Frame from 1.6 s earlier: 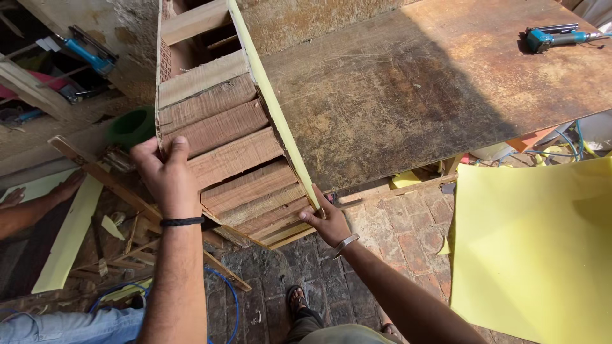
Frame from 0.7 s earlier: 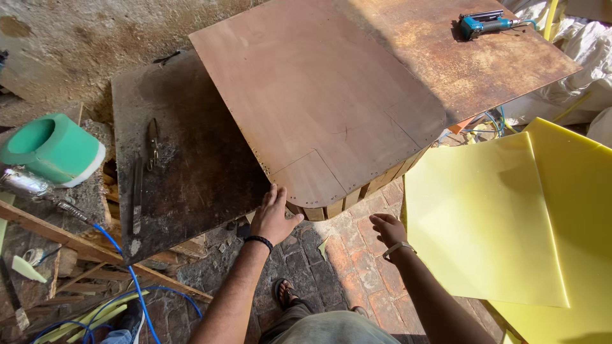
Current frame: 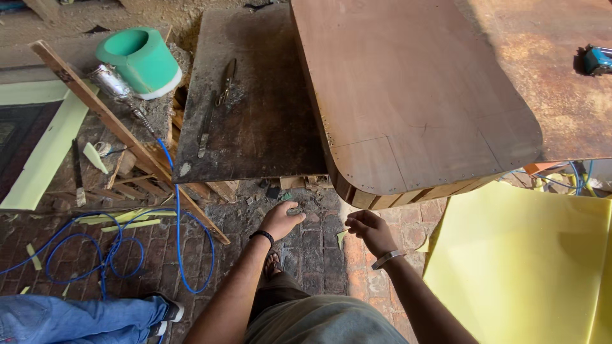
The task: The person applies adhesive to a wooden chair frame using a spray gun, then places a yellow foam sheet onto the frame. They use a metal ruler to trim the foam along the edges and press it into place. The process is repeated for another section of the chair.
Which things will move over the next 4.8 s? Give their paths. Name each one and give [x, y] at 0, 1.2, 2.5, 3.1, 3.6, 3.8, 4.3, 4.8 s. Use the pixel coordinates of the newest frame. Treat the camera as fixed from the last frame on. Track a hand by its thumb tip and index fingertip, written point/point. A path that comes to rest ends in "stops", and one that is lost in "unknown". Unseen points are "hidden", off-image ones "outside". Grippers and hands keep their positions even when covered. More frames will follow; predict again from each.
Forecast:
metal spray gun: [120, 91] [103, 77] [418, 139] [523, 127] outside outside outside [446, 184]
blue air hose: [179, 239] [130, 168] [267, 265] [270, 262] [309, 253] [314, 251] [288, 264] [244, 268]
left hand: [305, 216]/[296, 204] [172, 139]/[170, 145] [374, 297]/[372, 290] [375, 275]/[363, 279] [382, 252]/[377, 253] [387, 251]/[384, 251] [361, 268]/[359, 257] [320, 273]/[321, 262]
right hand: [351, 220]/[349, 218] [211, 165]/[220, 164] [392, 184]/[400, 167] [475, 166]/[492, 148] [586, 159]/[591, 153] [603, 167]/[609, 161] [526, 228]/[526, 227] [414, 221]/[418, 204]

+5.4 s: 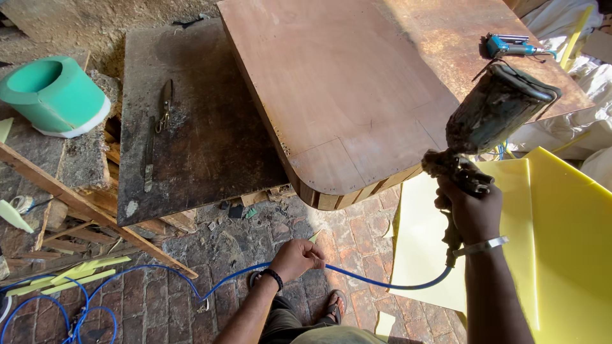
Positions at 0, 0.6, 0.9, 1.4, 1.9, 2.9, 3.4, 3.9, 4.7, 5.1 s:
metal spray gun: [481, 139] [571, 146] [428, 140] [188, 109] [60, 128] [24, 133] [50, 138] stops
blue air hose: [229, 278] [239, 277] [215, 276] [118, 258] [191, 273] [93, 321] stops
left hand: [322, 262]/[319, 259] [341, 266]/[338, 262] [302, 265]/[300, 260] [215, 207]/[216, 182] [136, 183]/[121, 173] [117, 180]/[98, 176] [258, 168]/[256, 156] [434, 278]/[435, 272] [555, 325]/[554, 318] [494, 311]/[490, 309]
right hand: [441, 177]/[444, 168] [499, 181]/[512, 169] [403, 182]/[404, 176] [216, 155]/[233, 138] [103, 167]/[114, 163] [149, 181]/[161, 177] [283, 238]/[284, 232] outside outside outside

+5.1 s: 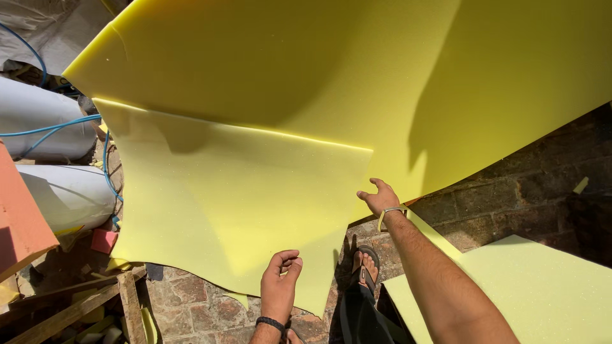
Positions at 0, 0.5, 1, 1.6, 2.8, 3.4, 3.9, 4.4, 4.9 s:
yellow foam sheet: [234, 201] [234, 201] [236, 198] outside outside hidden hidden hidden hidden
left hand: [298, 260]/[297, 255] [280, 271]/[284, 267] [275, 284]/[279, 281] outside unknown
right hand: [357, 192]/[373, 178] [348, 175]/[361, 165] [343, 174]/[349, 164] outside unknown

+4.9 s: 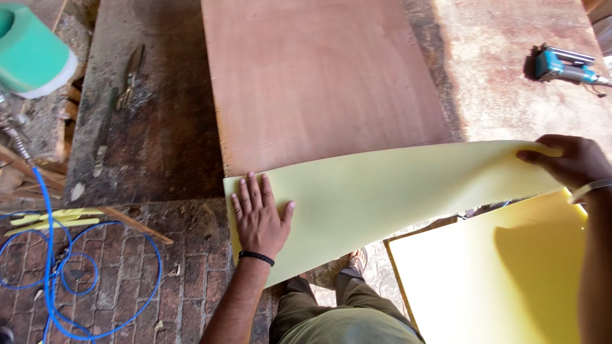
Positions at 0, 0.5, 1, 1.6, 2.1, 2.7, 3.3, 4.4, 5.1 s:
yellow foam sheet: [382, 196] [428, 186] [444, 170] [419, 187] [383, 188] [211, 209] [211, 209] [211, 209] [328, 244]
flat metal ruler blade: [105, 134] [105, 134] [105, 134] [105, 134] [105, 134] [105, 134] [113, 130] [218, 197] [228, 176]
left hand: [292, 200]/[263, 173] [353, 197]/[324, 164] [391, 193]/[362, 162] [416, 186]/[396, 166] [273, 186]/[237, 164] [167, 179]/[153, 169] [112, 171]/[105, 162] [263, 255]/[258, 242] [251, 226]/[257, 229]
right hand: [519, 157]/[529, 156] [486, 155]/[500, 156] [483, 143]/[499, 142] [406, 168]/[409, 136] [293, 209]/[293, 164] [215, 217]/[232, 168] [226, 229]/[243, 180] [276, 246]/[276, 240] [258, 166]/[256, 164]

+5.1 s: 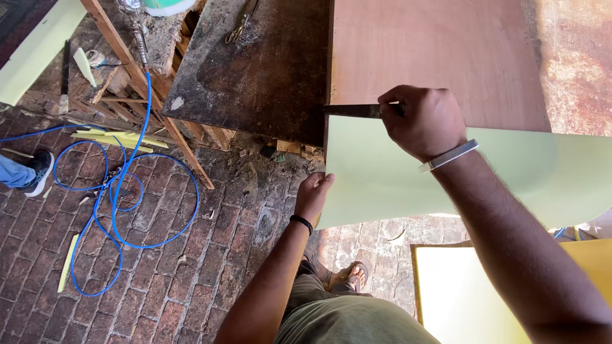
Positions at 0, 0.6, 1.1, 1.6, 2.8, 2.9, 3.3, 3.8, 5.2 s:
yellow foam sheet: [449, 182] [408, 172] [419, 165] [431, 166] [483, 195] [484, 195] [485, 197] [557, 205] [594, 196]
flat metal ruler blade: [356, 111] [336, 113] [325, 155] [350, 164] [442, 169] [441, 170] [497, 173] [530, 183] [545, 131]
left hand: [331, 176]/[334, 181] [342, 173]/[341, 181] [343, 175]/[343, 182] [339, 175]/[339, 182] [318, 192]/[314, 204] [317, 193]/[312, 203] [314, 197]/[291, 202] [444, 198]/[433, 193] [442, 218]/[437, 213]
right hand: [391, 105]/[387, 104] [357, 104]/[362, 109] [347, 143]/[358, 149] [366, 158]/[373, 159] [477, 157]/[464, 156] [482, 156]/[471, 157] [533, 152]/[516, 154] [560, 160]/[534, 159] [559, 122]/[538, 126]

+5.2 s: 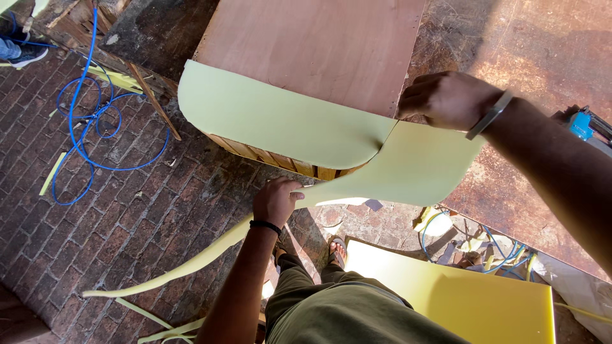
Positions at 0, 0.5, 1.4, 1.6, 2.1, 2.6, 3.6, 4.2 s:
yellow foam sheet: [368, 182] [371, 181] [269, 197] [249, 197] [214, 191] [186, 176] [132, 96] [164, 150]
flat metal ruler blade: [395, 121] [373, 107] [328, 78] [225, 136] [217, 131] [184, 113] [181, 79] [161, 176]
left hand: [301, 194]/[300, 189] [304, 197]/[304, 192] [236, 194]/[248, 191] [223, 185]/[232, 187] [203, 182]/[208, 183] [182, 163]/[186, 164] [149, 90]/[151, 90] [134, 154]/[143, 156]
right hand: [415, 116]/[395, 116] [429, 88]/[400, 97] [390, 126]/[389, 119] [270, 135]/[263, 129] [243, 125]/[241, 122] [210, 107]/[206, 103] [191, 71]/[195, 87] [140, 202]/[158, 203]

